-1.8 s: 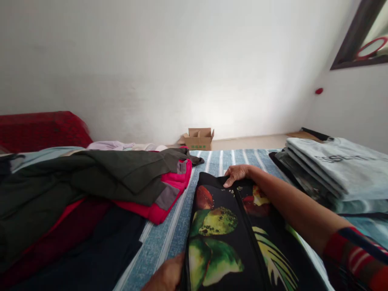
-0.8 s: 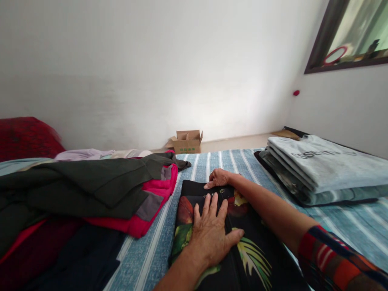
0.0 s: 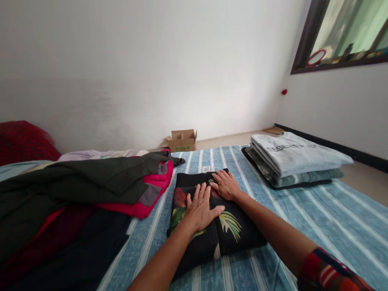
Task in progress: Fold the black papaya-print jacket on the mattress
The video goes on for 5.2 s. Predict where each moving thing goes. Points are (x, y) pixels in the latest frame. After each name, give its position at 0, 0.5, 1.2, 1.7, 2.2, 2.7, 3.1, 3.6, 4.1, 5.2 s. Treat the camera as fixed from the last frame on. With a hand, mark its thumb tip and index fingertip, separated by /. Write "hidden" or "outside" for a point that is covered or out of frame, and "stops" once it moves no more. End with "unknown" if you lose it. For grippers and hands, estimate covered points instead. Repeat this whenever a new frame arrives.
black papaya-print jacket: (215, 220) (215, 216) (212, 217) (214, 215) (211, 216) (216, 216) (216, 217) (218, 186) (237, 277) (234, 264)
left hand: (223, 208)/(210, 188) (220, 205)/(210, 188) (181, 202)/(183, 197) (206, 218)/(197, 205) (195, 216)/(193, 205) (188, 189)/(182, 192) (188, 185)/(184, 187) (173, 213)/(167, 194) outside (229, 240)/(215, 214)
right hand: (211, 184)/(212, 175) (218, 203)/(218, 194) (220, 247)/(217, 225) (211, 252)/(209, 227) (217, 220)/(213, 211) (222, 175)/(226, 176) (220, 173)/(221, 176) (263, 187)/(261, 169) outside outside/(232, 256)

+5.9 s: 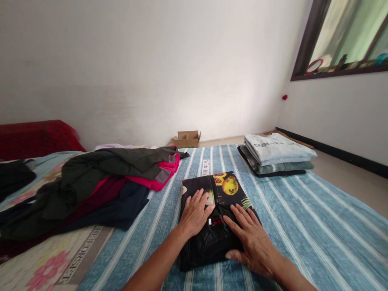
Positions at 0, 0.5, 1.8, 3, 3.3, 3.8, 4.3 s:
black papaya-print jacket: (217, 218) (217, 214) (213, 175) (210, 231) (211, 230) (211, 223) (209, 223)
left hand: (212, 205)/(208, 194) (197, 274)/(211, 240) unknown
right hand: (228, 257)/(223, 218) (250, 246)/(228, 231) (238, 151)/(224, 153) (254, 243)/(246, 239) (267, 248)/(260, 230) (249, 249)/(238, 254) (233, 243)/(232, 241)

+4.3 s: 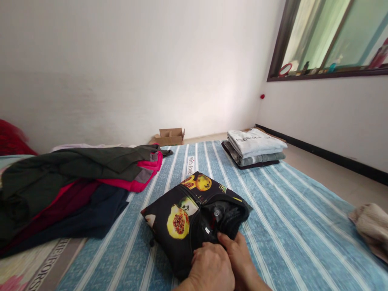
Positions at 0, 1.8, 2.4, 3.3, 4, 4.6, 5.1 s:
black papaya-print jacket: (195, 218) (245, 226) (249, 228) stops
left hand: (221, 268)/(218, 254) (214, 189)/(215, 188) (216, 188)/(208, 181) (238, 193)/(237, 190) (237, 192)/(236, 185) (213, 281)/(206, 273) (215, 276)/(207, 285)

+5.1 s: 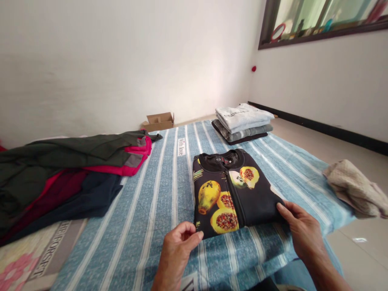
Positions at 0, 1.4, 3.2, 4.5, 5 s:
left hand: (202, 232)/(195, 239) (205, 214)/(199, 218) (203, 183)/(203, 187) (204, 183)/(200, 190) (204, 190)/(197, 195)
right hand: (278, 203)/(276, 202) (277, 199)/(275, 202) (273, 190)/(271, 200) (270, 190)/(270, 199) (270, 191)/(269, 195)

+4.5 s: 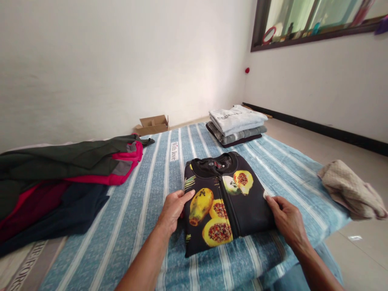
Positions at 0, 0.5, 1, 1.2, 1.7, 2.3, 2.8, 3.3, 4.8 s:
left hand: (197, 191)/(193, 199) (197, 199)/(190, 205) (197, 199)/(190, 204) (194, 196)/(187, 204) (195, 183)/(192, 188) (212, 171)/(217, 172) (214, 172)/(213, 178) (215, 171)/(213, 175) (196, 163)/(196, 162)
right hand: (266, 196)/(267, 205) (266, 197)/(266, 200) (265, 196)/(264, 200) (265, 194)/(264, 198) (255, 183)/(255, 189) (252, 184)/(253, 194) stops

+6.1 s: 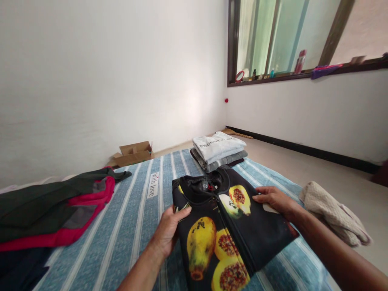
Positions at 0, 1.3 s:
black papaya-print jacket: (227, 226) (258, 192)
left hand: (193, 209)/(193, 202) (232, 184)/(229, 183)
right hand: (252, 199)/(248, 197) (271, 173)/(268, 172)

